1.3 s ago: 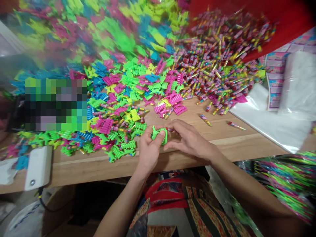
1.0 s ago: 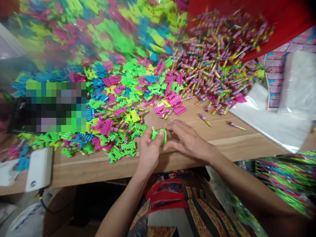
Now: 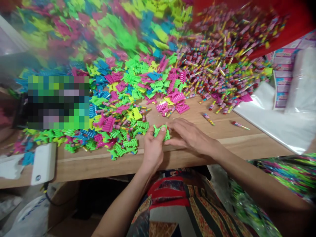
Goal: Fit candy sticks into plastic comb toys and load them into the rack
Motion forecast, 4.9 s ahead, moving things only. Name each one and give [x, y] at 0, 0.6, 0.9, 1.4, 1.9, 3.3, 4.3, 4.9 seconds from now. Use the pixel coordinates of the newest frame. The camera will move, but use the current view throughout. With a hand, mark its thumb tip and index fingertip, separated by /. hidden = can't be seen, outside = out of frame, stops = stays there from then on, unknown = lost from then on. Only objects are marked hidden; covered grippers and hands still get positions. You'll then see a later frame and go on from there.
pink plastic comb toy: [162, 107] [162, 107] [162, 107] [162, 107] [162, 107] [159, 119] [165, 125] [161, 123]
pink wrapped candy stick: [208, 118] [208, 118] [208, 116] [207, 115] [207, 116] [169, 119] [174, 124] [168, 125]
right hand: [166, 144]/[163, 131] [165, 143]/[162, 134] [185, 129]/[182, 114] [205, 118]/[203, 115] [206, 118]/[203, 116] [171, 120]/[165, 117] [175, 126]/[172, 123] [170, 125]/[166, 126]

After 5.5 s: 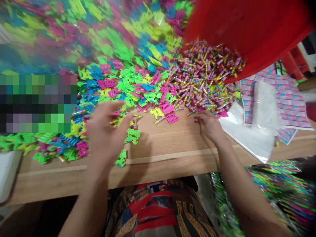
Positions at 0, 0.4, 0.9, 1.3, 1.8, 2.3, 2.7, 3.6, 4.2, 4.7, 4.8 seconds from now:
pink plastic comb toy: [121, 129] [94, 127] [94, 127] [94, 127] [94, 127] [94, 127] [94, 127] [94, 127] [94, 127] hidden hidden
yellow plastic comb toy: [157, 113] [157, 113] [157, 113] [161, 117] [161, 123] [161, 130] [157, 130] [157, 134] [153, 135] [102, 130] [102, 130]
pink wrapped candy stick: [197, 120] [185, 121] [179, 122] [181, 123] [172, 127] [174, 130] [173, 131] [175, 135] [171, 135] [188, 125] [186, 123]
pink wrapped candy stick: [159, 120] [159, 120] [170, 127] [179, 130] [175, 131] [171, 131] [168, 132] [168, 137] [164, 136] hidden hidden
right hand: [199, 119]/[192, 119] [183, 123]/[182, 122] [174, 124]/[172, 124] [179, 123]/[178, 122] [168, 129]/[165, 125] [169, 132]/[164, 126] [168, 134]/[165, 130] [169, 137]/[166, 137] [166, 137]/[159, 134] [183, 127]/[180, 124] [181, 125]/[178, 122]

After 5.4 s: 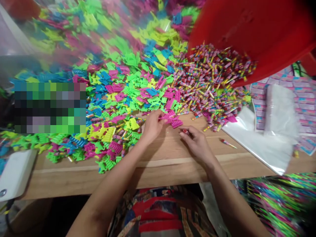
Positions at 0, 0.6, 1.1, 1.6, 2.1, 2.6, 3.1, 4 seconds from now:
pink plastic comb toy: [168, 117] [160, 131] [161, 134] [163, 139] [163, 139] [162, 140] [161, 139] [158, 138]
pink wrapped candy stick: [185, 131] [169, 136] [171, 134] [172, 140] [172, 139] [171, 140] stops
left hand: [164, 120]/[164, 118] [165, 131]/[159, 125] [165, 133]/[159, 131] [169, 139]/[162, 136] [170, 139]/[161, 136] [169, 139]/[162, 138] [170, 139]/[162, 137] [164, 137]/[159, 138]
right hand: [180, 133]/[178, 128] [169, 137]/[165, 134] [170, 136]/[167, 133] [172, 141]/[170, 139] [172, 139]/[170, 138] [172, 140]/[169, 141] [173, 140]/[168, 140] [171, 141]/[166, 140]

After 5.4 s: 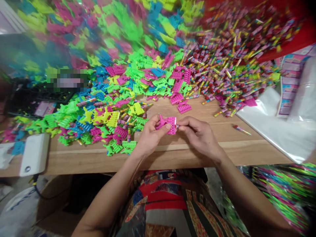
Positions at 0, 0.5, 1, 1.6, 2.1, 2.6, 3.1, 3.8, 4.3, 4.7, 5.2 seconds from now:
pink plastic comb toy: [177, 99] [177, 99] [177, 99] [177, 99] [179, 99] [173, 106] [158, 109] [157, 117] [155, 120] hidden hidden
pink plastic comb toy: [184, 108] [184, 108] [184, 108] [184, 108] [184, 108] [184, 108] [184, 108] [184, 108] [184, 108] [184, 108] [181, 115]
pink wrapped candy stick: hidden hidden hidden [202, 104] [192, 106] [182, 107] [177, 112] [170, 118] [166, 121] hidden hidden
right hand: [180, 127]/[177, 128] [195, 121]/[191, 113] [206, 102]/[204, 99] [197, 107]/[196, 102] [189, 107]/[185, 102] [180, 108]/[175, 104] [172, 115]/[168, 111] [168, 120]/[165, 115] [167, 123]/[161, 122] [198, 103]/[194, 99] [195, 110]/[194, 107]

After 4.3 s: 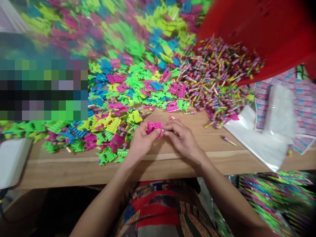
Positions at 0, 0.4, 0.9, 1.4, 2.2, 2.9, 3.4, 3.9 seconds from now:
pink plastic comb toy: [179, 119] [179, 119] [176, 125] [165, 124] [165, 129] [126, 120] [95, 113] [95, 113]
pink wrapped candy stick: hidden hidden [193, 119] [178, 125] [176, 130] hidden hidden hidden
right hand: [165, 132]/[160, 131] [192, 114]/[188, 111] [189, 121]/[188, 118] [178, 127]/[172, 123] [176, 132]/[174, 129] [194, 115]/[190, 110] [192, 118]/[188, 118] [185, 120]/[181, 118]

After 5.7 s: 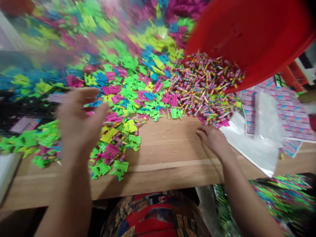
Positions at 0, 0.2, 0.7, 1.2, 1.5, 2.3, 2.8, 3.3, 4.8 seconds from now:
green plastic comb toy: hidden hidden [158, 118] [164, 123] [160, 126] [160, 129] [161, 125] [158, 131] hidden
pink wrapped candy stick: hidden hidden [193, 130] [174, 126] [172, 129] [173, 128] [173, 128] [170, 131] hidden
left hand: [108, 105]/[98, 91] [145, 107]/[147, 107] [158, 121]/[156, 115] [168, 116]/[162, 119] [169, 129]/[161, 122] [168, 128]/[157, 124] [166, 128]/[163, 126] [165, 132]/[155, 121] [124, 112]/[118, 105]
right hand: [200, 130]/[198, 131] [190, 131]/[192, 134] [189, 133]/[192, 130] [173, 129]/[169, 122] [171, 131]/[168, 126] [172, 131]/[169, 125] [171, 131]/[170, 125] [169, 133]/[167, 129] [201, 124]/[196, 125]

